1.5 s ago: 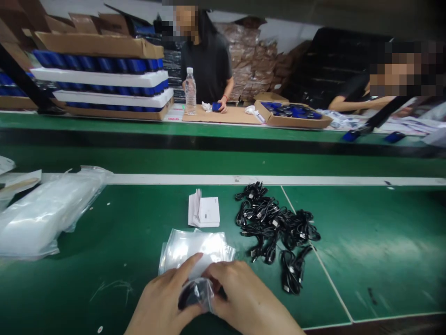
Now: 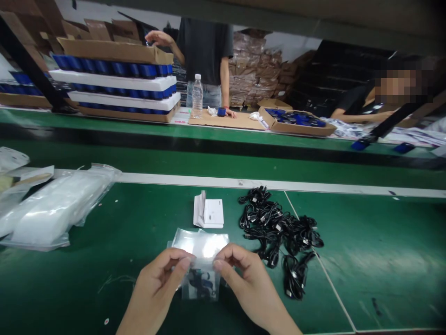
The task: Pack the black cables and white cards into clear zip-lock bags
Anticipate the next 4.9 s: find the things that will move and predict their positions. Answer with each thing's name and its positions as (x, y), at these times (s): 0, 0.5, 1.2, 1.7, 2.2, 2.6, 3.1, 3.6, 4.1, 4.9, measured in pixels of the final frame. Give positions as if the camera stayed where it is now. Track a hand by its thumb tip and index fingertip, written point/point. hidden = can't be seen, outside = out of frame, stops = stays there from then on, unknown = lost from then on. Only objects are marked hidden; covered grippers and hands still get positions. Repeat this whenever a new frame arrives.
clear zip-lock bag with white card: (201, 278) (207, 280) (204, 277) (206, 288) (204, 297) (201, 303) hidden hidden hidden hidden
coiled black cable: (201, 283) (207, 284) (203, 294) (206, 297) (204, 305) (201, 309) hidden hidden hidden hidden
clear zip-lock bag: hidden hidden hidden hidden hidden hidden (191, 262) (183, 279) (195, 267) (193, 276)
left hand: (192, 258)/(193, 263) (190, 261)/(189, 275) (196, 271)/(202, 280) (198, 264)/(199, 275) (206, 276)/(201, 297) (194, 276)/(199, 288) unknown
right hand: (216, 259)/(215, 269) (219, 259)/(220, 272) (201, 274)/(209, 290) (214, 263)/(215, 279) (209, 274)/(210, 293) (207, 288)/(189, 284) (199, 275)/(193, 267) (196, 288)/(187, 285) (211, 265)/(215, 277) (190, 279)/(192, 290)

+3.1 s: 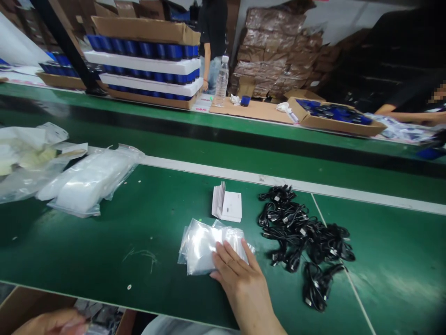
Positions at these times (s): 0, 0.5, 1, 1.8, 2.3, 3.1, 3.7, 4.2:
clear zip-lock bag: (208, 249) (201, 266) (213, 256) (211, 264) (209, 248) (194, 244) (189, 228) (175, 215)
white printed card: hidden hidden hidden hidden hidden (232, 204) (238, 205) (183, 274)
right hand: (215, 264)/(209, 255) (215, 277)/(205, 272) (231, 258)/(233, 269) (209, 267)/(210, 277) (220, 279)/(206, 265) (224, 209)/(232, 193) (238, 212)/(239, 221) (191, 279)/(199, 253)

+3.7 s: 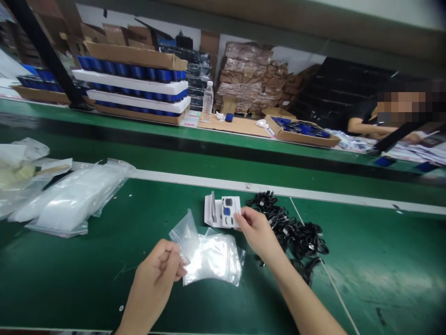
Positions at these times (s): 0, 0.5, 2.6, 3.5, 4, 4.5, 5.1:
clear zip-lock bag: (185, 236) (171, 224) hidden (190, 244) (194, 250) (199, 254) (205, 278)
white printed card: (229, 211) (181, 281) hidden (189, 241) (191, 248) (196, 251) (205, 285)
coiled black cable: hidden hidden hidden (214, 261) (214, 261) (203, 253) (199, 274)
left hand: (181, 245)/(180, 259) (167, 238)/(169, 249) unknown
right hand: (230, 217)/(231, 226) (189, 285)/(196, 259) (283, 242)/(294, 257) (223, 270)/(210, 268) (221, 274)/(214, 280) (220, 268)/(222, 270) (223, 268)/(223, 268)

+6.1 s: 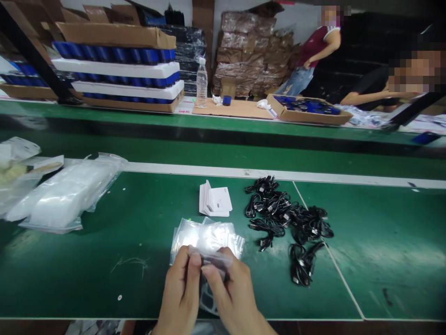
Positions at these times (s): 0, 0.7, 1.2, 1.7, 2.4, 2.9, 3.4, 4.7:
clear zip-lock bag: (208, 275) (203, 271) (208, 271) (207, 277) (201, 291) hidden hidden hidden
white printed card: (208, 291) (203, 279) (209, 276) (210, 283) (203, 296) hidden hidden hidden
coiled black cable: (208, 268) (201, 272) (205, 273) (204, 281) (194, 293) hidden hidden hidden
right hand: (206, 264)/(204, 269) (213, 252)/(210, 260) (216, 255)/(210, 263) (211, 261)/(205, 269) (206, 265)/(203, 274) (207, 264)/(197, 254) (207, 263)/(198, 264) (189, 259)/(185, 276)

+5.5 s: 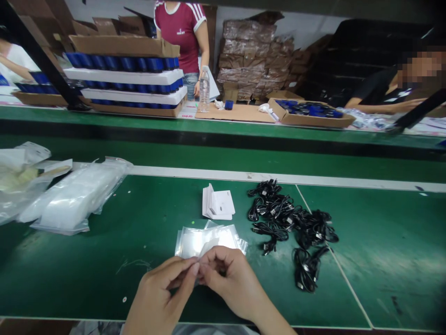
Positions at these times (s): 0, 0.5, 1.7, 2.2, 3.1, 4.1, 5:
clear zip-lock bag: (205, 253) (199, 250) (191, 250) (189, 241) (175, 208) (189, 234) (191, 243)
white printed card: hidden hidden (214, 201) (217, 199) (189, 266) (202, 253) (189, 242)
left hand: (196, 269)/(199, 271) (204, 266)/(200, 285) (188, 254)/(184, 274) (182, 248)/(180, 268) (161, 230)/(167, 239) (194, 259)/(200, 267) (207, 250)/(205, 265)
right hand: (197, 268)/(199, 272) (208, 290)/(195, 252) (207, 188)/(215, 188) (213, 191)/(212, 189) (182, 285)/(199, 243) (207, 271)/(197, 262) (273, 228)/(260, 215)

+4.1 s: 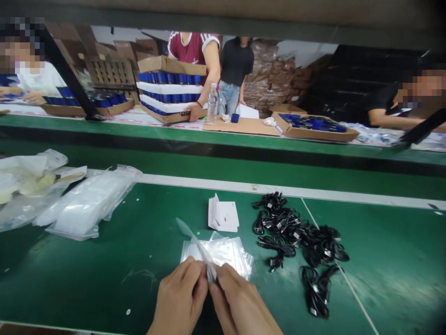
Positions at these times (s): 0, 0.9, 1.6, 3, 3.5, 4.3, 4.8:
clear zip-lock bag: (196, 244) (197, 253) (195, 254) (205, 272) (207, 278) (225, 285) (218, 284)
white printed card: (208, 264) (195, 252) (192, 251) (205, 276) (208, 284) (230, 292) (219, 301)
coiled black cable: hidden hidden (230, 263) (209, 278) (200, 277) (220, 289) (216, 292)
left hand: (201, 271)/(206, 279) (213, 262)/(211, 277) (207, 261)/(209, 272) (216, 284)/(215, 275) (216, 276)/(213, 269) (209, 265)/(207, 276) (210, 267)/(214, 276)
right hand: (213, 283)/(203, 274) (280, 242)/(266, 228) (240, 270)/(237, 264) (220, 270)/(214, 279) (226, 271)/(228, 281) (231, 263)/(230, 275) (217, 269)/(217, 283)

